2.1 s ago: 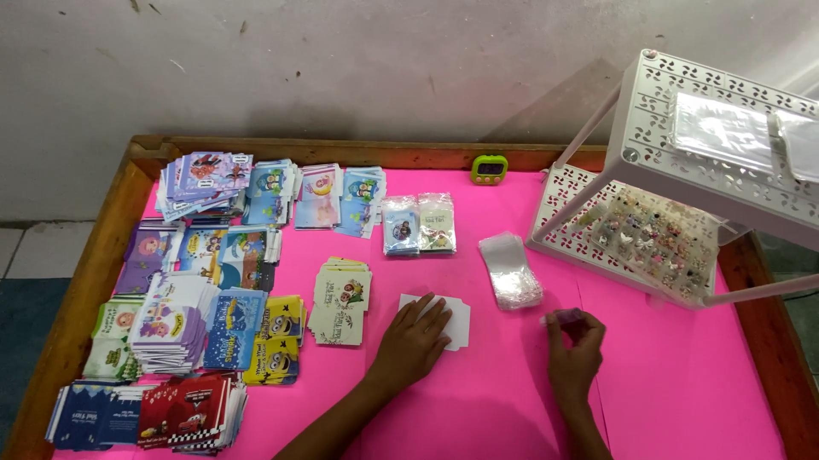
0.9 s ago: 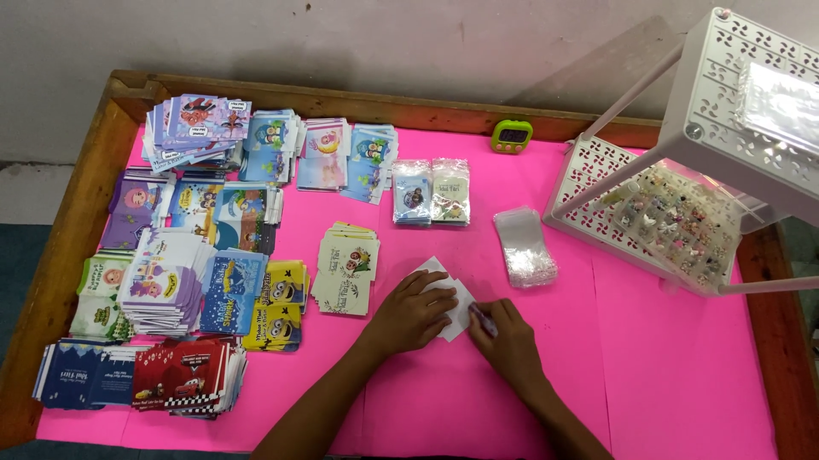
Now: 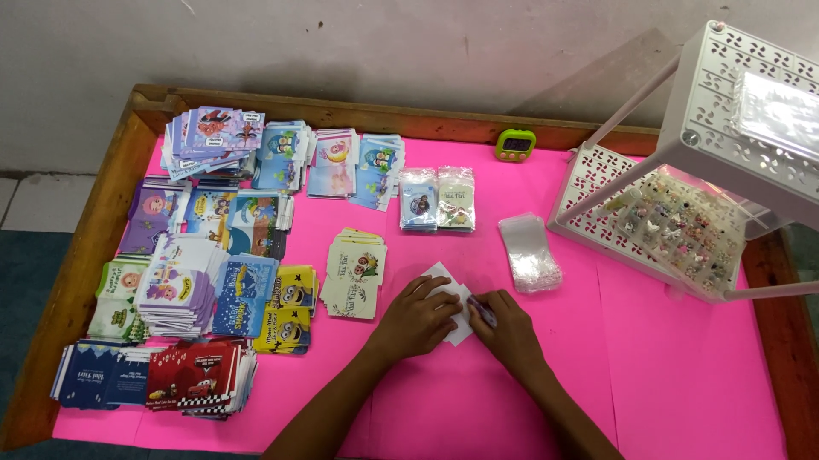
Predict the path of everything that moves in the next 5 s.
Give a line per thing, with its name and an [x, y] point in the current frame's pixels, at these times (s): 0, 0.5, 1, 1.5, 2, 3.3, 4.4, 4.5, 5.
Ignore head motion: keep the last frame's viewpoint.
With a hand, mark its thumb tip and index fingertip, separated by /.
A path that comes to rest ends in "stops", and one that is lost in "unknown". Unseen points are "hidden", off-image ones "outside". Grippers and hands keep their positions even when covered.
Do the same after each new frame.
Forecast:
small purple glue tape roller: [482, 312] [465, 355] [468, 356] [474, 301] [473, 295] [487, 320] [472, 346] [462, 359] [469, 360]
left hand: [455, 322]/[458, 309] [452, 315]/[457, 307] [452, 315]/[458, 308] [452, 317]/[457, 309] [454, 317]/[455, 310] [451, 319]/[446, 288] stops
right hand: [470, 310]/[476, 302] [451, 354]/[455, 344] [455, 354]/[459, 346] [463, 296]/[469, 291] [461, 291]/[467, 286] [476, 318]/[480, 311] [466, 345]/[469, 335] [451, 355]/[452, 350] [454, 359]/[458, 351]

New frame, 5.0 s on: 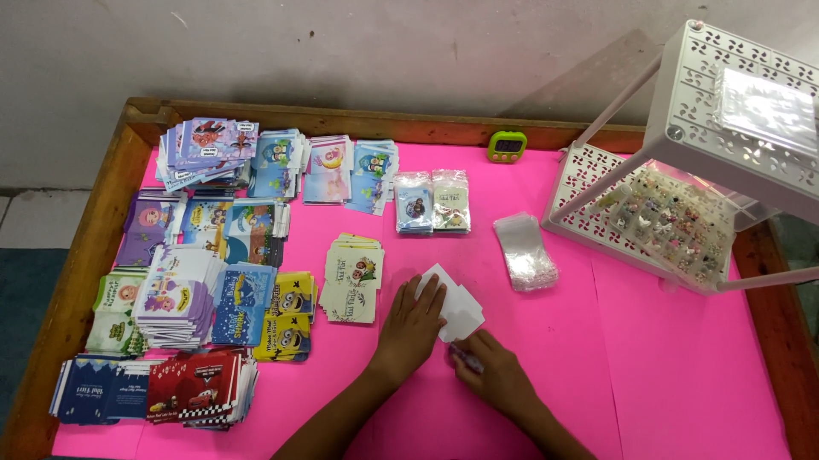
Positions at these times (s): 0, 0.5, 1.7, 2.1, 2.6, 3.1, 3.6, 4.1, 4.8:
small purple glue tape roller: [468, 360] [468, 298] [494, 326] [488, 334] [478, 306] [484, 309] [491, 333] [487, 317] [470, 296]
left hand: [442, 318]/[442, 287] [444, 319]/[442, 290] [442, 319]/[442, 289] [441, 318]/[442, 289] [443, 320]/[440, 289] [443, 319]/[438, 287] [442, 320]/[438, 285] [442, 320]/[448, 298] [443, 320]/[453, 301]
right hand: [454, 360]/[457, 352] [458, 295]/[463, 289] [482, 321]/[488, 316] [473, 333]/[479, 324] [463, 306]/[471, 299] [470, 310]/[476, 302] [476, 334]/[481, 325] [473, 317]/[479, 309] [457, 294]/[461, 288]

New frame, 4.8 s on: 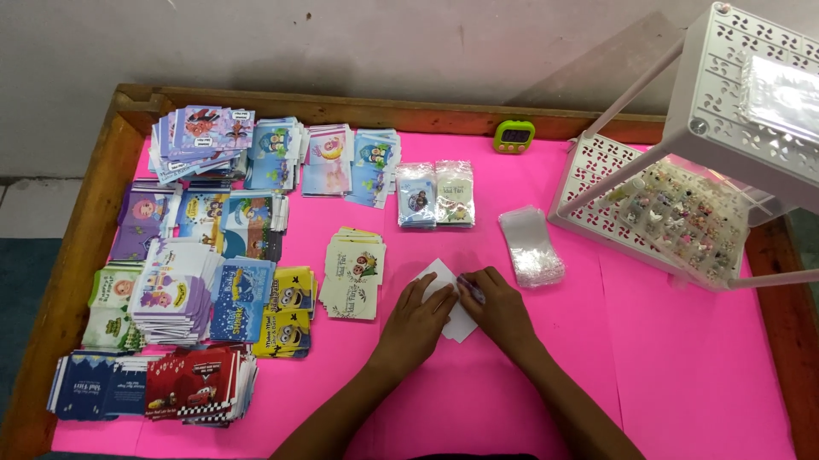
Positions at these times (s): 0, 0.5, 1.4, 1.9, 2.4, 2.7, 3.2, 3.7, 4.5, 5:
small purple glue tape roller: [472, 291] [464, 357] [471, 291] [471, 290] [468, 354] [486, 331] [473, 297] [471, 297] [488, 344] [577, 301]
left hand: [445, 316]/[455, 296] [440, 314]/[451, 295] [444, 315]/[454, 295] [445, 315]/[453, 296] [438, 314]/[450, 295] [441, 313]/[452, 297] [443, 314]/[452, 297] [444, 315]/[453, 297] [428, 317]/[452, 296] [464, 360]/[464, 306]
right hand: [459, 289]/[464, 283] [450, 354]/[452, 346] [458, 289]/[465, 285] [457, 289]/[463, 282] [453, 352]/[455, 343] [475, 328]/[480, 322] [462, 296]/[470, 290] [460, 294]/[467, 289] [472, 341]/[473, 330] [567, 303]/[582, 294]

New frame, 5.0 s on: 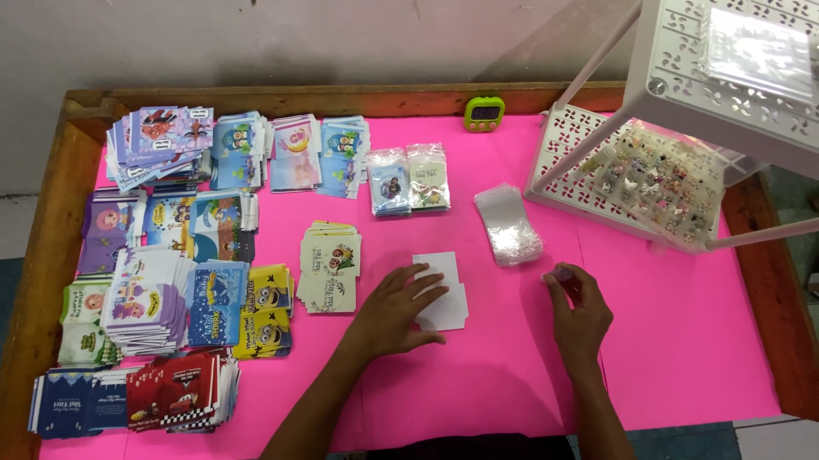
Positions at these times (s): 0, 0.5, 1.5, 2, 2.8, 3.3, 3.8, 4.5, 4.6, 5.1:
left hand: [448, 344]/[445, 290] [438, 320]/[439, 293] [430, 314]/[439, 312] [431, 318]/[440, 314] [433, 318]/[442, 314] [432, 319]/[444, 316] [431, 318]/[444, 316] [422, 322]/[441, 313] stops
right hand: [547, 278]/[562, 268] [481, 319]/[484, 306] [458, 308]/[464, 305] [458, 309]/[463, 304] [459, 309]/[465, 295] [460, 309]/[465, 295] [461, 312]/[464, 296] [472, 312]/[469, 295] [474, 303]/[475, 290] [437, 326]/[445, 344]

